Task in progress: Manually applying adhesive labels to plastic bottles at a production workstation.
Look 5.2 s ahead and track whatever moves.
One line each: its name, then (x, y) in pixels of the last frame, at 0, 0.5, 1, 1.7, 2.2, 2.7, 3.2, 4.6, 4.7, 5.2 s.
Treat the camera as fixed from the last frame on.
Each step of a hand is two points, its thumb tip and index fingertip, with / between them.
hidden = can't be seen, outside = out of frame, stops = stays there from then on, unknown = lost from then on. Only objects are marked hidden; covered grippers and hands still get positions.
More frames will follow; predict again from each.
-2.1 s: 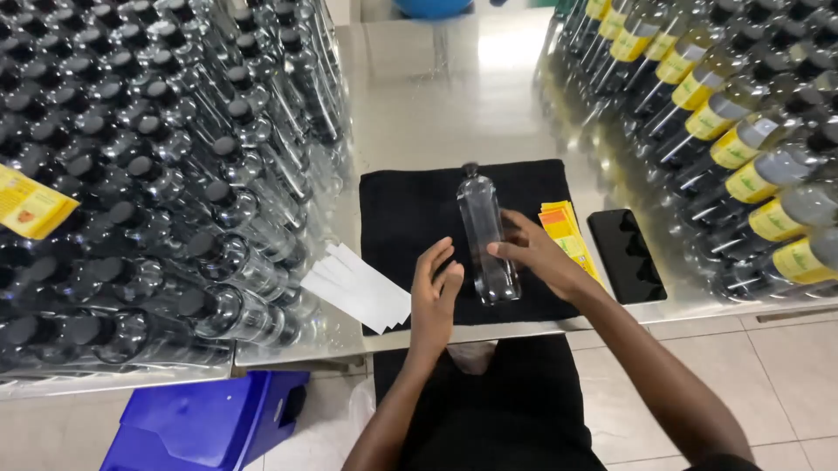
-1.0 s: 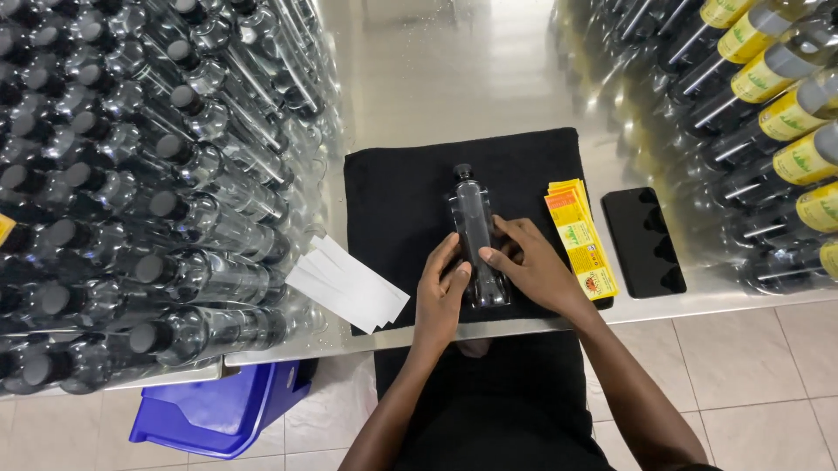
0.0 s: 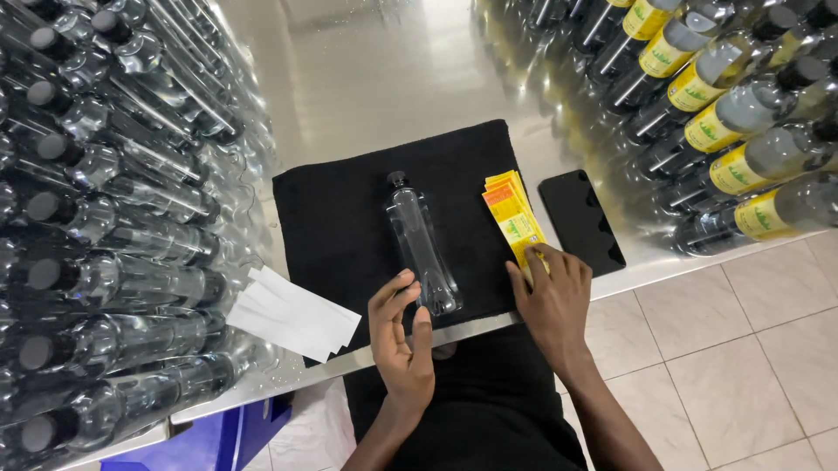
yellow adhesive label: (516, 228) (522, 232) (503, 262) (505, 295) (538, 299) (490, 341) (537, 302) (519, 307) (469, 288) (416, 301)
white label backing paper: hidden hidden hidden hidden (501, 288) (500, 359) (518, 326) (297, 304) (288, 311) (288, 311)
left hand: (420, 312)/(418, 290) (448, 285)/(449, 261) (450, 267)/(429, 228) (482, 296)/(481, 281) (482, 297)/(472, 287) (470, 299)/(446, 269) (460, 351)/(494, 327) (255, 276)/(248, 263) (311, 289)/(354, 298) (387, 287)/(389, 276)
right hand: (509, 266)/(527, 250) (540, 254)/(543, 254) (537, 274)/(537, 273) (490, 304)/(497, 276) (541, 283)/(547, 288) (584, 317)/(574, 298) (579, 310)/(574, 299) (572, 314)/(576, 304) (542, 329)/(534, 326) (492, 324)/(468, 313)

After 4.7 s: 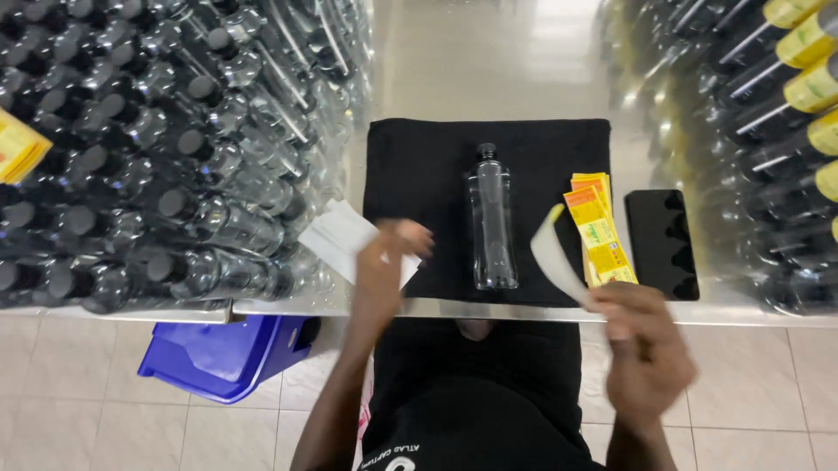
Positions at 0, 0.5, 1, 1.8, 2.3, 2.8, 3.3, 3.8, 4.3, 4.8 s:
yellow adhesive label: (553, 259) (489, 265) (508, 250) (506, 202) stops
left hand: (392, 226)/(425, 248) (461, 246)/(461, 238) (478, 246)/(474, 242) (476, 197)/(466, 189) (474, 197)/(464, 182) (476, 200)/(466, 184) (476, 199)/(466, 183) (476, 200)/(466, 183) (475, 201)/(466, 184) (484, 199)/(474, 191)
right hand: (612, 320)/(603, 317) (552, 309)/(536, 289) (541, 264)/(540, 260) (530, 202)/(533, 205) (527, 201)/(529, 200) (527, 201)/(530, 199) (527, 200)/(530, 200) (527, 201)/(532, 199) (528, 202)/(532, 200) (507, 200)/(522, 202)

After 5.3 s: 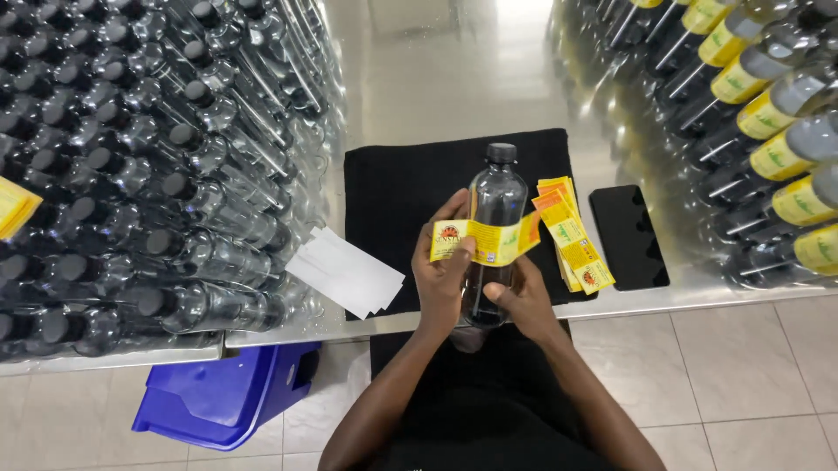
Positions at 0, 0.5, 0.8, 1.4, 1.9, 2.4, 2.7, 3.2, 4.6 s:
clear plastic bottle with black cap: (494, 235) (517, 228) (494, 256) (456, 274) (452, 277) (459, 286) (461, 291) (492, 292) (471, 284)
yellow adhesive label: (490, 242) (517, 253) (507, 290) (459, 280) (453, 281) (458, 293) (457, 300) (501, 293) (477, 291)
left hand: (477, 243)/(462, 216) (489, 268)/(485, 251) (457, 257)/(470, 241) (390, 279)/(446, 226) (402, 272)/(461, 216) (407, 266)/(452, 212) (396, 254)/(456, 214) (491, 300)/(462, 218) (503, 288)/(465, 231)
right hand: (480, 283)/(485, 240) (486, 282)/(518, 242) (472, 292)/(516, 249) (472, 302)/(496, 258) (458, 314)/(491, 276) (462, 353)/(481, 298) (481, 339)/(468, 300) (525, 302)/(480, 318) (485, 315)/(472, 297)

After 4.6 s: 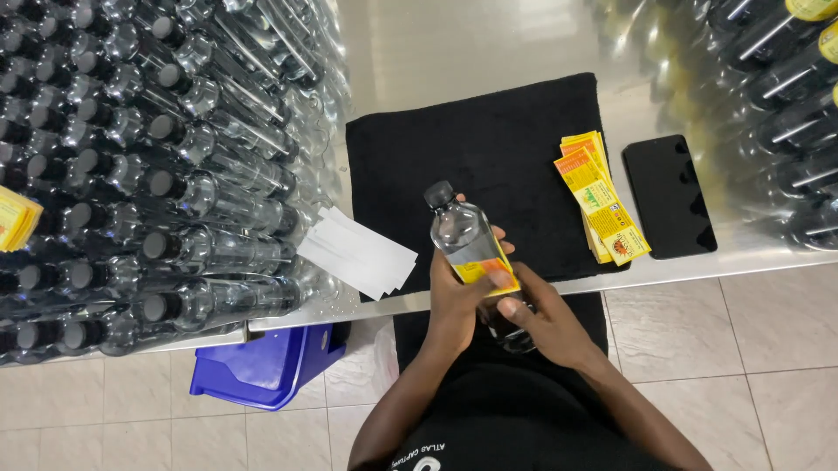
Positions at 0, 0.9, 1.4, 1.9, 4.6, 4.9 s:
left hand: (511, 275)/(470, 209) (507, 249)/(493, 212) (496, 250)/(491, 213) (543, 300)/(519, 236) (490, 448)/(518, 458) (481, 335)/(497, 285)
right hand: (496, 300)/(483, 279) (480, 314)/(507, 262) (476, 309)/(517, 257) (475, 324)/(520, 255) unknown

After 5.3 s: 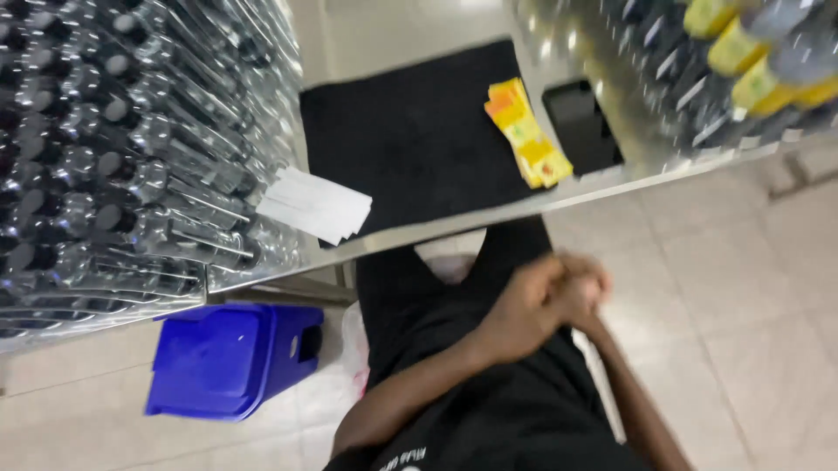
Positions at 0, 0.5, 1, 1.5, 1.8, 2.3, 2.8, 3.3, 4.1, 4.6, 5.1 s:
clear plastic bottle with black cap: hidden hidden hidden hidden (278, 11) (375, 120) (424, 154) stops
yellow adhesive label: (528, 140) (528, 140) (528, 140) (528, 140) (528, 140) (528, 140) (528, 140) (528, 140) (528, 140) (513, 154) (500, 179)
left hand: (595, 292)/(604, 276) (357, 94)/(342, 86) (252, 16)/(200, 25) (240, 18)/(186, 6) (280, 5)/outside (374, 108)/(339, 101) (423, 136)/(400, 132) (419, 137)/(403, 137) (386, 150)/(372, 132) (405, 204)/(428, 220) (443, 159)/(439, 139)
right hand: (568, 278)/(565, 276) (499, 240)/(533, 224) (495, 237)/(521, 224) (527, 218)/(543, 204) (490, 235)/(505, 218) (488, 261)/(500, 240) (438, 157)/(450, 139) (417, 154)/(433, 136) (472, 163)/(482, 144) (510, 175)/(517, 159) (523, 178)/(525, 172)

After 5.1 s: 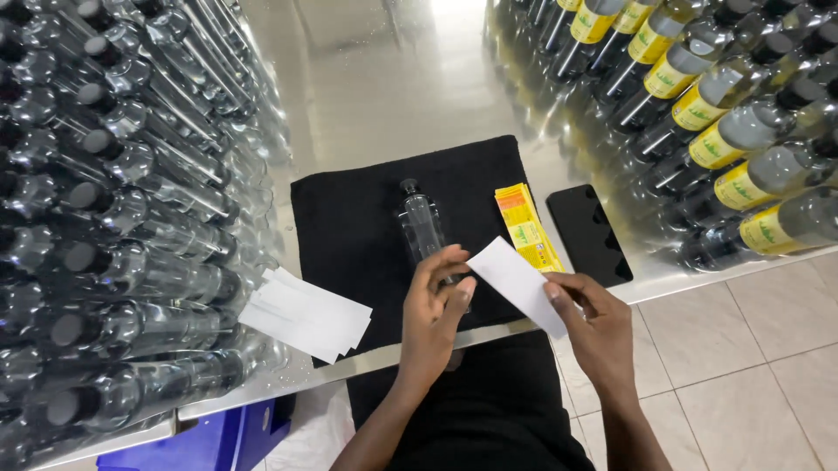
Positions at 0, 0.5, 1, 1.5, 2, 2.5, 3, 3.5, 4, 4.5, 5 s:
yellow adhesive label: (520, 285) (531, 302) (522, 326) (516, 314) (526, 318) (513, 335) (500, 328) (477, 301) (488, 308) (476, 314) (473, 308)
left hand: (470, 284)/(460, 254) (508, 301)/(509, 287) (516, 314)/(517, 299) (518, 311)/(520, 297) (523, 311)/(522, 304) (495, 302)/(495, 293) (513, 309)/(501, 277) (506, 314)/(502, 301) (524, 342)/(525, 318) (461, 309)/(469, 323) (465, 334)/(467, 299)
right hand: (548, 291)/(545, 278) (518, 311)/(531, 286) (523, 312)/(526, 297) (523, 306)/(520, 295) (534, 299)/(523, 300) (543, 316)/(541, 311) (543, 316)/(531, 313) (539, 313)/(530, 309) (533, 342)/(523, 338) (506, 341)/(498, 335) (493, 325)/(487, 315)

